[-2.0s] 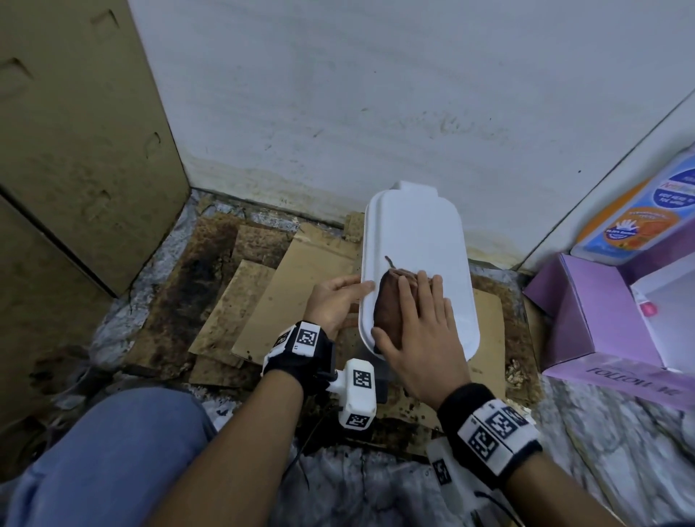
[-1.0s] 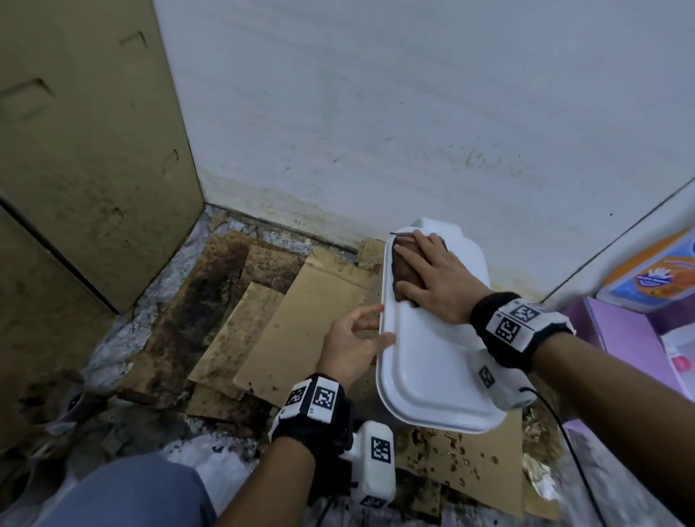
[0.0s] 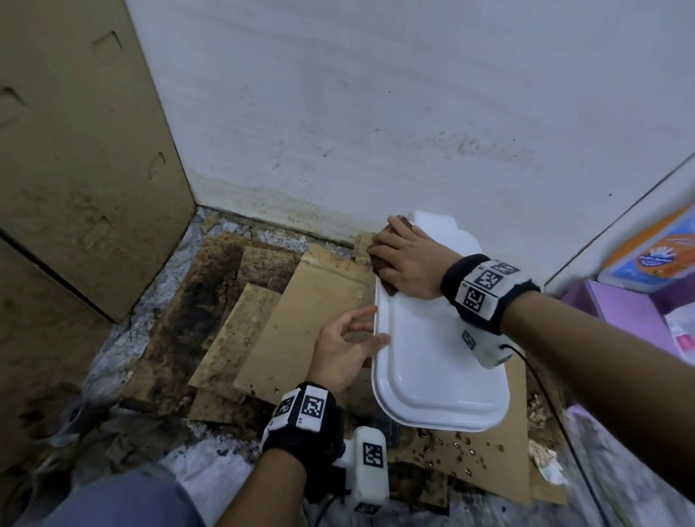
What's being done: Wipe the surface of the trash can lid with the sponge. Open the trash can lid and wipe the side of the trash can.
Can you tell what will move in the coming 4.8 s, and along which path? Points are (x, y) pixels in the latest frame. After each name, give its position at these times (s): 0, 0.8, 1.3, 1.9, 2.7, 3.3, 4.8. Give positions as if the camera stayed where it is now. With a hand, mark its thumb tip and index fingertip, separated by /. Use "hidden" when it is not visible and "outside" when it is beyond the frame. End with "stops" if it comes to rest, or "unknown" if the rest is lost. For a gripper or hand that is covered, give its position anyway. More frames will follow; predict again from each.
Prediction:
gray trash can with white lid: (434, 328) (434, 328) (434, 328) (434, 328) (425, 335) (393, 338) (364, 332)
brown sponge cloth: (388, 256) (388, 255) (388, 256) (429, 368) (469, 366) (406, 352) (358, 328)
left hand: (389, 337)/(380, 309) (389, 338)/(380, 311) (390, 341)/(380, 313) (383, 335)/(379, 312) (372, 347)/(365, 317) (363, 339)/(336, 308) (331, 329)/(285, 283)
right hand: (378, 267)/(369, 249) (384, 265)/(379, 236) (380, 269)/(373, 245) (423, 403)/(412, 338) (459, 383)/(467, 330) (402, 371)/(401, 323) (362, 332)/(372, 302)

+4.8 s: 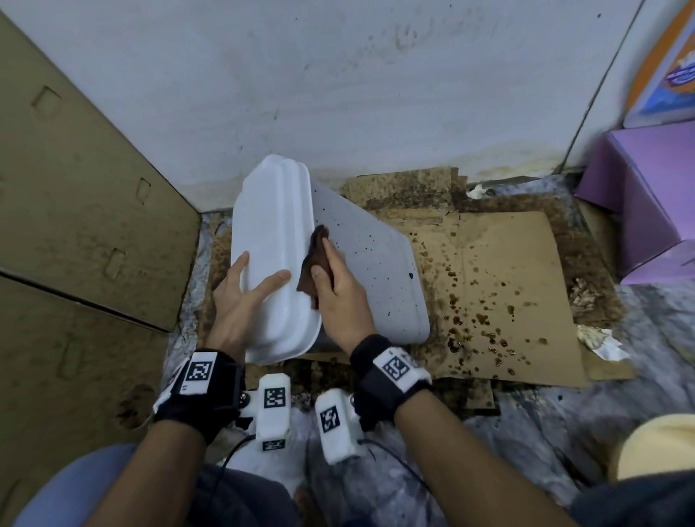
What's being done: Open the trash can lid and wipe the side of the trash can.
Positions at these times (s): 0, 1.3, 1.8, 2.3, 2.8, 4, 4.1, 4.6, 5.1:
brown sponge cloth: (315, 264) (345, 289) (348, 297) (325, 295) (377, 303) (401, 306) (409, 308) (366, 304) (344, 312)
left hand: (283, 272)/(247, 248) (272, 275)/(241, 254) (281, 271)/(250, 246) (282, 271)/(250, 245) (273, 270)/(245, 246) (269, 273)/(240, 251) (271, 272)/(244, 249) (285, 267)/(251, 243) (292, 240)/(255, 227)
right hand: (316, 266)/(324, 236) (345, 299)/(350, 268) (348, 307)/(352, 277) (325, 299)/(328, 269) (373, 306)/(382, 283) (397, 306)/(407, 288) (405, 307)/(416, 291) (360, 308)/(368, 281) (342, 320)/(344, 285)

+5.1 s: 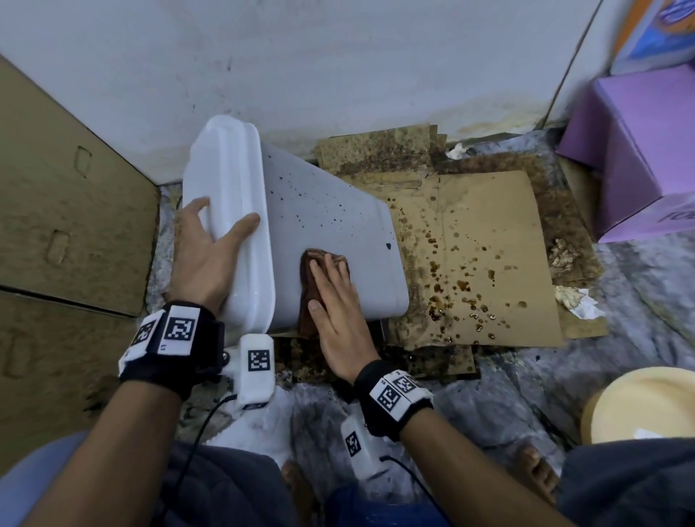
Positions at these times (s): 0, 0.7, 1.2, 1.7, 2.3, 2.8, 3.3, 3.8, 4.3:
gray trash can with white lid: (287, 233) (291, 246) (306, 233) (297, 237) (292, 239) (293, 240) (294, 238) (293, 241) (295, 247)
brown sponge cloth: (317, 289) (299, 283) (313, 233) (319, 240) (355, 249) (373, 247) (362, 249) (380, 252) (390, 251)
left hand: (251, 212)/(209, 198) (267, 273)/(216, 220) (296, 243)/(239, 177) (280, 247)/(228, 181) (272, 257)/(218, 193) (267, 256)/(215, 194) (267, 256)/(214, 195) (268, 257)/(216, 196) (270, 272)/(218, 203)
right hand: (314, 298)/(316, 259) (288, 298)/(295, 252) (297, 244)/(309, 201) (305, 250)/(320, 211) (343, 255)/(359, 225) (363, 249)/(379, 225) (354, 254)/(368, 225) (372, 254)/(386, 231) (386, 252)/(402, 234)

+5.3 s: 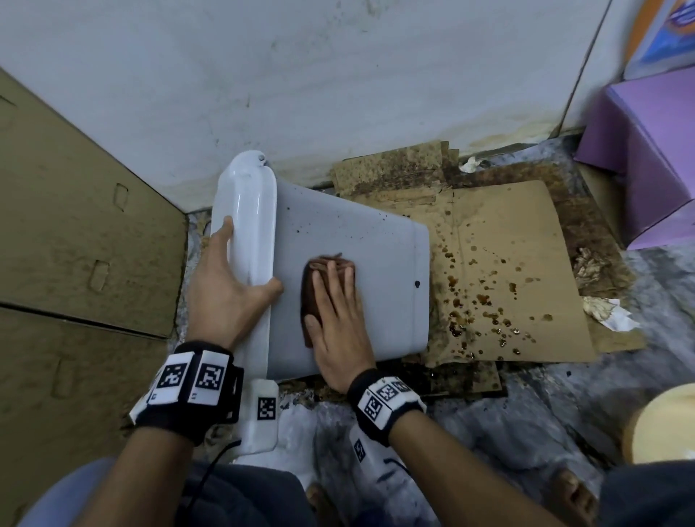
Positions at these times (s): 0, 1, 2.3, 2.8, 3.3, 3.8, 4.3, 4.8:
gray trash can with white lid: (309, 278) (308, 302) (317, 307) (313, 304) (307, 307) (305, 306) (307, 303) (302, 308)
brown sponge cloth: (325, 296) (299, 266) (313, 249) (374, 253) (343, 253) (340, 254) (387, 258) (406, 255)
left hand: (274, 279)/(227, 216) (279, 257)/(222, 225) (278, 249)/(239, 214) (274, 249)/(238, 214) (263, 251)/(231, 219) (262, 250)/(233, 218) (260, 250)/(230, 218) (252, 257)/(222, 224)
right hand: (310, 314)/(318, 270) (284, 295)/(289, 244) (312, 255)/(313, 212) (367, 255)/(385, 222) (334, 259)/(348, 220) (333, 259)/(342, 221) (380, 262)/(404, 238) (401, 255)/(423, 242)

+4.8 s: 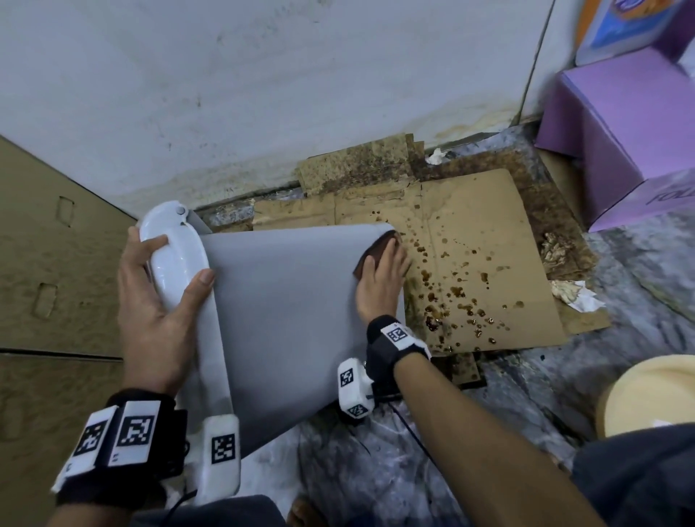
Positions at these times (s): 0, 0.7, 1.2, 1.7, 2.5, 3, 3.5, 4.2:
gray trash can with white lid: (265, 324) (263, 325) (281, 323) (312, 349) (317, 362) (321, 371) (324, 360) (325, 351)
brown sponge cloth: (376, 254) (383, 250) (413, 238) (265, 314) (312, 294) (318, 328) (302, 338) (355, 326)
left hand: (204, 273)/(165, 240) (201, 286)/(161, 247) (210, 301)/(151, 211) (199, 241)/(174, 248) (218, 252)/(196, 236) (213, 280)/(197, 253) (209, 274)/(193, 249) (221, 268)/(203, 240)
right hand: (370, 255)/(393, 239) (385, 246)/(394, 227) (428, 226)/(419, 204) (276, 293)/(259, 259) (316, 287)/(306, 257) (319, 320)/(310, 279) (303, 337)/(295, 288) (360, 325)/(354, 284)

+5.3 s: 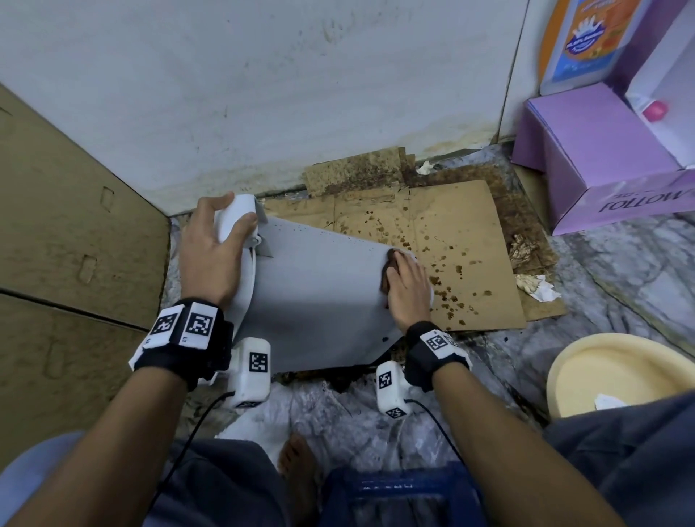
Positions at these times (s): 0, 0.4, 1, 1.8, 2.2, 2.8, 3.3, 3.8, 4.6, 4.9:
gray trash can with white lid: (315, 287) (311, 293) (319, 301) (313, 308) (313, 300) (308, 301) (305, 303) (304, 300) (286, 310) (283, 313)
brown sponge cloth: (391, 275) (359, 282) (279, 293) (279, 261) (338, 260) (399, 271) (373, 267) (342, 277) (362, 278) (359, 282)
left hand: (248, 215)/(236, 203) (241, 223)/(226, 203) (235, 234)/(226, 217) (230, 245)/(220, 223) (236, 241)/(228, 220) (231, 243)/(222, 223) (222, 241)/(215, 222) (224, 236)/(215, 219) (209, 244)/(187, 230) (185, 259)/(171, 247)
right hand: (391, 267)/(390, 259) (361, 278)/(362, 252) (284, 290)/(276, 254) (281, 262)/(277, 231) (333, 259)/(334, 236) (393, 277)/(394, 267) (370, 269)/(372, 247) (338, 277)/(340, 249) (356, 281)/(364, 253) (355, 281)/(357, 256)

